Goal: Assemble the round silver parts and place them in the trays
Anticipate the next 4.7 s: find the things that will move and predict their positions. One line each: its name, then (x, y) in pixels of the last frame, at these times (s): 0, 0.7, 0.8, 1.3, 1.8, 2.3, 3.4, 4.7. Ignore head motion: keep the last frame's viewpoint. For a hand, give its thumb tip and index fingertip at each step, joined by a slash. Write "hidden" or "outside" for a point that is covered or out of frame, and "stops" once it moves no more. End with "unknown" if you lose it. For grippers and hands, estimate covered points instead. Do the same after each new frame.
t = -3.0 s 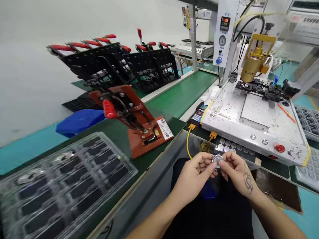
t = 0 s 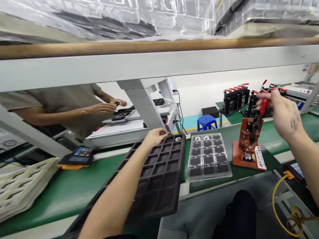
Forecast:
round silver watch case: (207, 138) (207, 138) (206, 137) (302, 187) outside hidden outside outside
red toggle press handle: (257, 112) (259, 131) stops
left hand: (171, 134)/(168, 134) (204, 135)/(203, 133) (209, 135)/(207, 132) (294, 182)/(298, 188) outside outside outside outside

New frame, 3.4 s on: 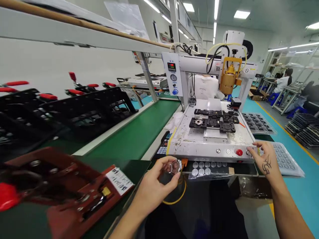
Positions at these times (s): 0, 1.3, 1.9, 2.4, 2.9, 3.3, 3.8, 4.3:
round silver watch case: (174, 167) (207, 175) (193, 191) (193, 194) (194, 195) (195, 194) (189, 188) (182, 196)
small round silver cover disc: hidden (222, 176) (206, 188) (196, 196) (196, 196) (198, 195) (191, 195) (184, 195)
left hand: (178, 171)/(176, 160) (208, 182)/(208, 172) (191, 191)/(195, 181) (191, 195)/(196, 182) (193, 196)/(198, 184) (196, 198)/(199, 185) (188, 195)/(185, 176) (184, 198)/(184, 197)
right hand: (249, 144)/(252, 143) (222, 174)/(220, 175) (206, 184)/(210, 189) (198, 190)/(203, 196) (199, 191)/(203, 196) (199, 191)/(203, 197) (194, 190)/(196, 191) (186, 194)/(191, 197)

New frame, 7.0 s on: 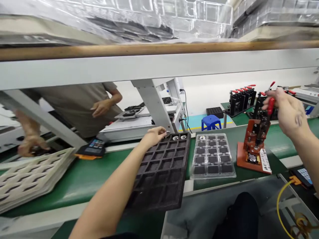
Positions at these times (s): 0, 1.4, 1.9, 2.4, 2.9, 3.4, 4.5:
round silver watch case: (166, 134) (185, 144) hidden hidden hidden hidden hidden
round silver watch case: (202, 138) (304, 193) outside hidden outside outside outside
red toggle press handle: (271, 106) (264, 131) stops
left hand: (170, 133)/(167, 133) (298, 188)/(297, 192) outside outside outside outside outside
right hand: (281, 97)/(262, 102) outside outside unknown

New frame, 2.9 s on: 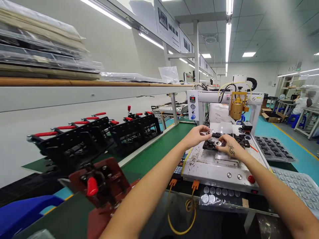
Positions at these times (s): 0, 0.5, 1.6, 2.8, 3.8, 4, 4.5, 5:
round silver watch case: (204, 133) (185, 149) (207, 208) (214, 211) (213, 223) (213, 226) stops
round silver watch case: (218, 143) (211, 143) (212, 144) (212, 144) hidden hidden hidden hidden
small round silver cover disc: hidden hidden hidden (227, 206) (212, 221) (210, 224) (211, 224) (207, 219)
left hand: (211, 136)/(209, 132) (186, 157)/(186, 146) (206, 214)/(209, 199) (216, 218)/(213, 204) (206, 218)/(211, 208) (207, 221)/(211, 209) (208, 223)/(213, 210) (209, 228)/(212, 213)
right hand: (217, 147)/(219, 143) (210, 145)/(212, 143) (253, 187)/(257, 188) (227, 203)/(226, 203) (215, 216)/(220, 224) (212, 219)/(217, 227) (212, 220)/(217, 226) (212, 225)/(213, 220)

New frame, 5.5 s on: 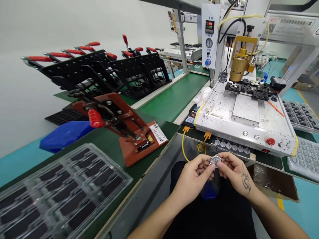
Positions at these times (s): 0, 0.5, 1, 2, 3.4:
round silver watch case: (215, 160) (213, 161) (198, 148) (150, 138) (142, 149)
round silver watch case: (144, 145) (144, 145) (139, 146) (128, 149) hidden
small round silver cover disc: (215, 160) (213, 161) (199, 147) (152, 137) hidden
left hand: (217, 165)/(216, 164) (213, 163)/(212, 166) (134, 131)/(130, 141) (144, 148)/(142, 144) unknown
right hand: (217, 162)/(215, 160) (214, 167)/(213, 155) (199, 156)/(197, 143) (151, 143)/(151, 134) unknown

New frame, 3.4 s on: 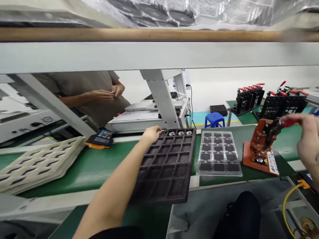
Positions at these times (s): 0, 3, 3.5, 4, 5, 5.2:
round silver watch case: (160, 131) hidden (180, 139) (180, 139) hidden hidden
round silver watch case: hidden hidden (230, 161) (255, 173) hidden hidden

